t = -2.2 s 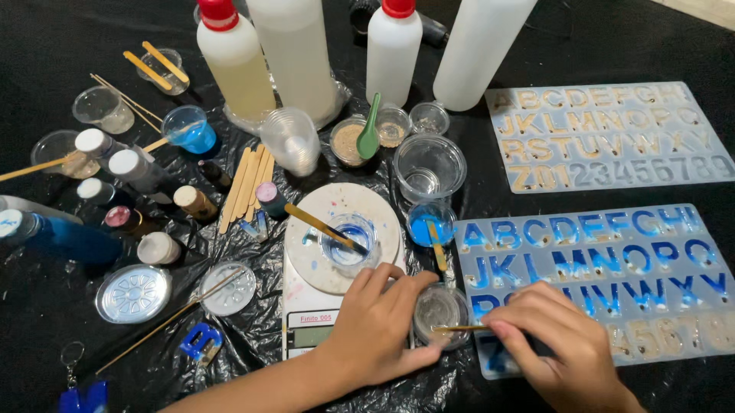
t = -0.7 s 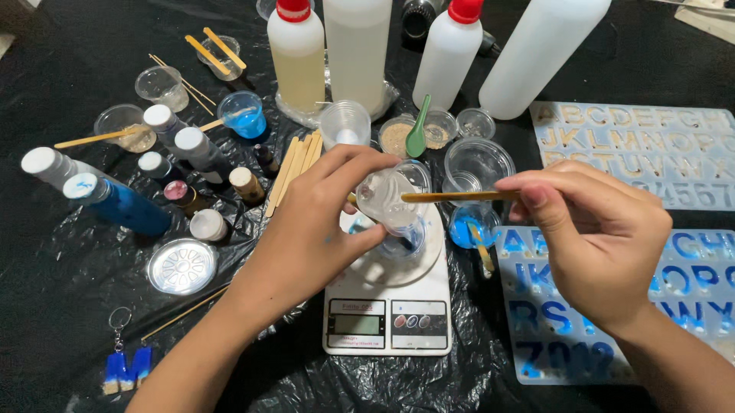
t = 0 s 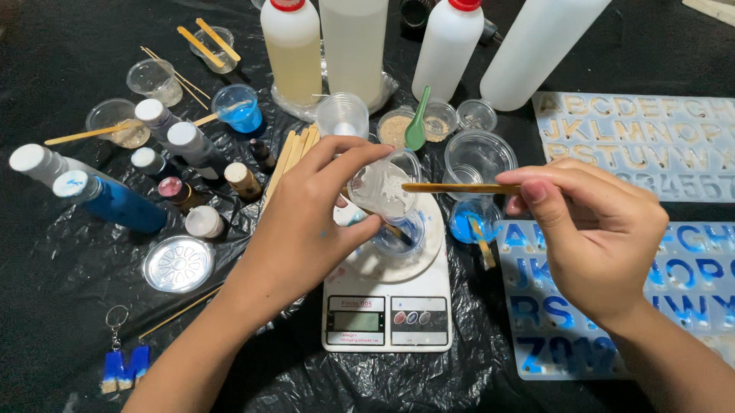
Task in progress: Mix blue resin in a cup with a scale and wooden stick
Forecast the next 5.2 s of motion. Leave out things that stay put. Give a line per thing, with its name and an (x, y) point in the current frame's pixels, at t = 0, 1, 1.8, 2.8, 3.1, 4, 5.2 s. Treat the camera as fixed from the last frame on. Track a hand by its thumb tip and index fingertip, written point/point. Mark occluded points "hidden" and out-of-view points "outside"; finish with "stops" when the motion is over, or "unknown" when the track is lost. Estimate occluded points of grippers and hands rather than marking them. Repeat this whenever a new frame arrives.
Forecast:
clear plastic cup of clear resin: (384, 186) (385, 185) (382, 186) (380, 187) (379, 187) (379, 199) (372, 196)
wooden stirring stick: (465, 188) (467, 189) (473, 191) (475, 209) (475, 209) (449, 205) (447, 220)
left hand: (377, 218)/(393, 152) (374, 216)/(392, 151) (377, 221)/(392, 155) (374, 219)/(384, 155) (374, 221)/(386, 157) (379, 232)/(383, 171) (382, 249)/(370, 159)
right hand: (529, 175)/(505, 178) (534, 178)/(513, 181) (541, 182)/(517, 184) (519, 193)/(501, 203) (518, 191)/(500, 201) (467, 180)/(464, 198) (466, 213)/(454, 216)

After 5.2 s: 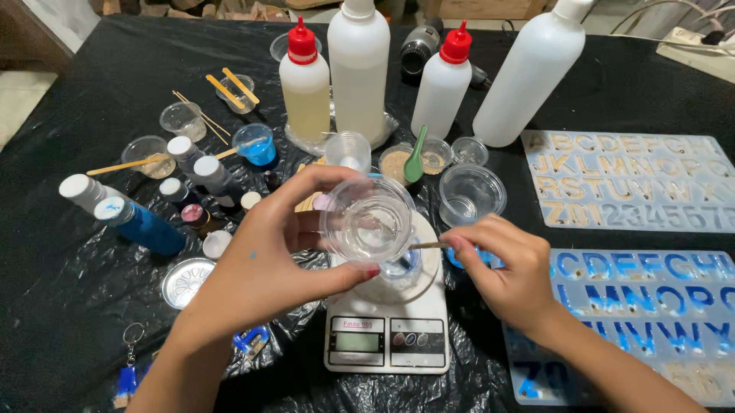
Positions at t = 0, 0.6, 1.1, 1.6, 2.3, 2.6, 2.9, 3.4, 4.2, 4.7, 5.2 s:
clear plastic cup of clear resin: (367, 221) (430, 267) (472, 308) (478, 323) (471, 323) stops
wooden stirring stick: (436, 244) (540, 229) (490, 315) (487, 346) (479, 351) stops
small dark blue dye bottle: (273, 182) (273, 182) (273, 182) (273, 182) (313, 187) (336, 190) (357, 192) (413, 217) (425, 231) (413, 224) (407, 228)
small dark bottle cap: (270, 176) (270, 176) (270, 176) (270, 176) (303, 179) (323, 181) (340, 182) (393, 212) (365, 202) (353, 195) (352, 187)
left hand: (377, 268)/(366, 191) (426, 308)/(423, 218) (465, 338)/(463, 275) (461, 348)/(469, 286) (278, 187)/(265, 154) (256, 178)/(257, 157) (345, 194)/(355, 173) (390, 206)/(379, 209) (355, 186)/(347, 200) (353, 190)/(346, 186) (351, 189)/(342, 181)
right hand: (454, 239)/(444, 242) (615, 228)/(589, 227) (516, 342)/(505, 323) (493, 371)/(486, 347) (533, 376)/(517, 310) (499, 347)/(484, 291) (428, 232)/(408, 190) (412, 234)/(407, 207) (428, 245)/(413, 207) (411, 237)/(404, 205) (400, 236)/(401, 215)

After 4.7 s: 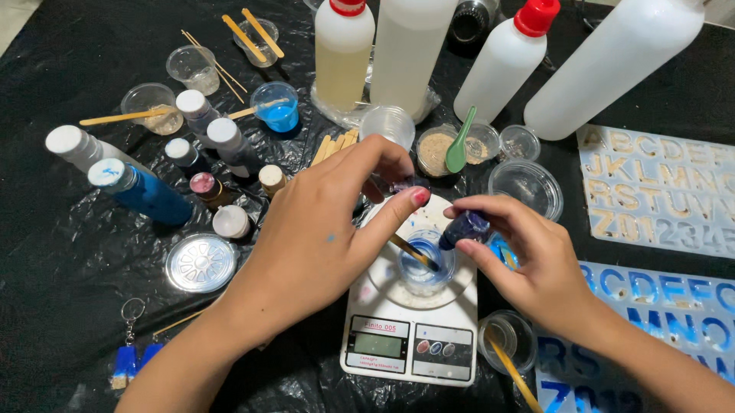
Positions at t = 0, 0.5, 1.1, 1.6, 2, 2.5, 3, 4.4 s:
small dark blue dye bottle: (465, 228) (455, 231) (457, 233) (476, 216) (491, 201) (486, 224) (490, 231) (299, 160)
small dark bottle cap: (408, 192) (406, 181) (407, 182) (410, 184) (452, 217) (461, 220) (464, 215) hidden
left hand: (418, 192)/(403, 182) (414, 190)/(399, 175) (416, 193)/(398, 177) (419, 196)/(405, 177) (455, 234)/(450, 211) (471, 240)/(475, 193) (464, 233)/(491, 182) (323, 118)/(337, 103)
right hand: (461, 244)/(457, 206) (445, 240)/(450, 215) (447, 241)/(451, 220) (482, 216)/(476, 191) (510, 201)/(491, 181) (506, 225)/(488, 214) (579, 219)/(478, 191) (562, 261)/(505, 229)

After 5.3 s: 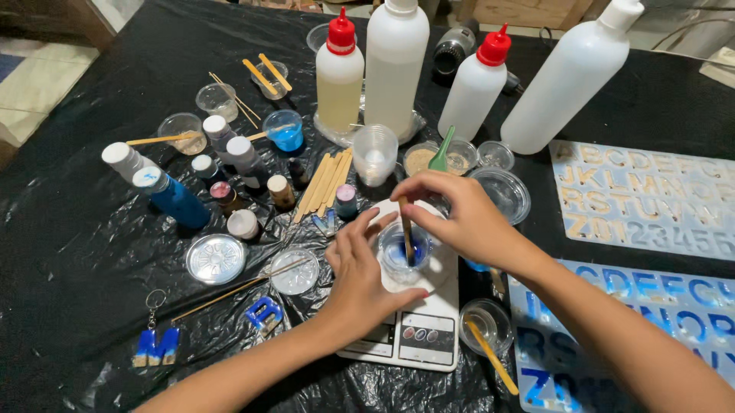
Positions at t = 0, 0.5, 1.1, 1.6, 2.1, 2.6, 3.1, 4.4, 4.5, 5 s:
plastic mixing cup of blue resin: (403, 250) (501, 290) (503, 294) (501, 298) (503, 311) (507, 313) (510, 313) (499, 314) stops
blue-stained wooden stirring stick: (407, 229) (551, 274) (541, 296) (542, 290) (547, 287) (540, 284) (540, 315) (537, 302) (539, 309) (527, 315)
left hand: (429, 297)/(376, 211) (508, 324)/(501, 254) (510, 325)/(508, 258) (503, 325)/(508, 259) (500, 342)/(518, 272) (507, 347)/(518, 274) (511, 347)/(527, 275) (492, 350)/(519, 278) (493, 351)/(520, 280) (499, 349)/(524, 280)
right hand: (406, 206)/(394, 201) (556, 304)/(536, 291) (555, 321)/(539, 317) (558, 317)/(540, 314) (574, 316)/(550, 310) (557, 319)/(537, 313) (566, 341)/(538, 337) (550, 339)/(541, 335) (564, 345)/(544, 344) (552, 350)/(524, 346)

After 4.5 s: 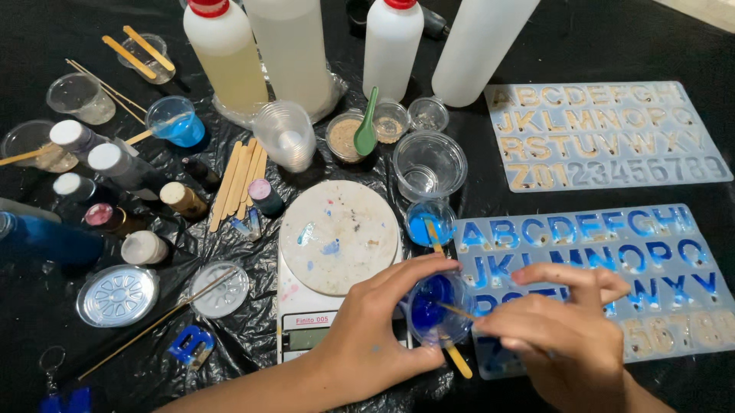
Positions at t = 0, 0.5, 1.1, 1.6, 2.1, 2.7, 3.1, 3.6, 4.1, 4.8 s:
clear plastic cup of clear resin: (441, 325) (441, 325) (441, 325) (441, 325) (441, 325) (441, 325) (441, 325) (425, 324) (437, 325) (474, 230)
wooden stirring stick: (454, 353) (454, 353) (454, 353) (454, 353) (454, 353) (454, 353) (454, 353) (428, 325) (409, 304) (508, 201)
plastic mixing cup of blue resin: (439, 307) (444, 304) (440, 295) (445, 299) (453, 300) (391, 237) (384, 232) (380, 233) (366, 218) (423, 274)
blue-stained wooden stirring stick: (467, 314) (455, 322) (471, 301) (482, 296) (488, 256) (415, 229) stops
left hand: (437, 346)/(455, 266) (443, 341)/(460, 264) (441, 316)/(454, 256) (453, 321)/(463, 264) (457, 346)/(465, 256) (412, 273)/(390, 192) (397, 269)/(384, 186) (395, 272)/(379, 184) (389, 253)/(362, 167) (443, 305)/(416, 233)
right hand: (506, 330)/(488, 330) (496, 336)/(468, 334) (507, 305)/(485, 304) (514, 308)/(490, 309) (504, 291)/(482, 192) (437, 367)/(465, 344) (470, 367)/(466, 330) (416, 305)/(407, 292) (430, 296)/(418, 298) (486, 206)/(484, 203)

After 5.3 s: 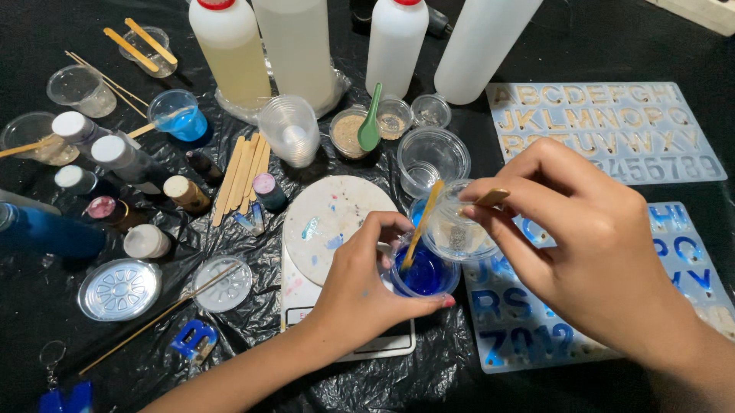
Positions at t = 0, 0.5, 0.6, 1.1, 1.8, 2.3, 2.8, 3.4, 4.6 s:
clear plastic cup of clear resin: (461, 221) (459, 221) (459, 218) (454, 217) (466, 209) (452, 216) (465, 208) (496, 194) (456, 294)
wooden stirring stick: (488, 201) (481, 201) (481, 199) (477, 196) (491, 175) (476, 215) (494, 173) (530, 160) (467, 274)
plastic mixing cup of blue resin: (425, 270) (423, 267) (423, 266) (420, 262) (412, 253) (415, 257) (416, 256) (417, 252) (395, 230)
left hand: (451, 305)/(410, 231) (449, 303)/(407, 232) (449, 302)/(407, 231) (445, 296)/(402, 227) (442, 284)/(396, 220) (444, 288)/(397, 221) (445, 289)/(397, 222) (442, 286)/(401, 219) (410, 261)/(389, 188)
right hand: (475, 207)/(467, 197) (471, 204)/(466, 198) (471, 204)/(465, 195) (467, 201)/(457, 194) (476, 176)/(472, 181) (473, 204)/(463, 199) (482, 174)/(476, 170) (516, 167)/(512, 148) (459, 283)/(479, 236)

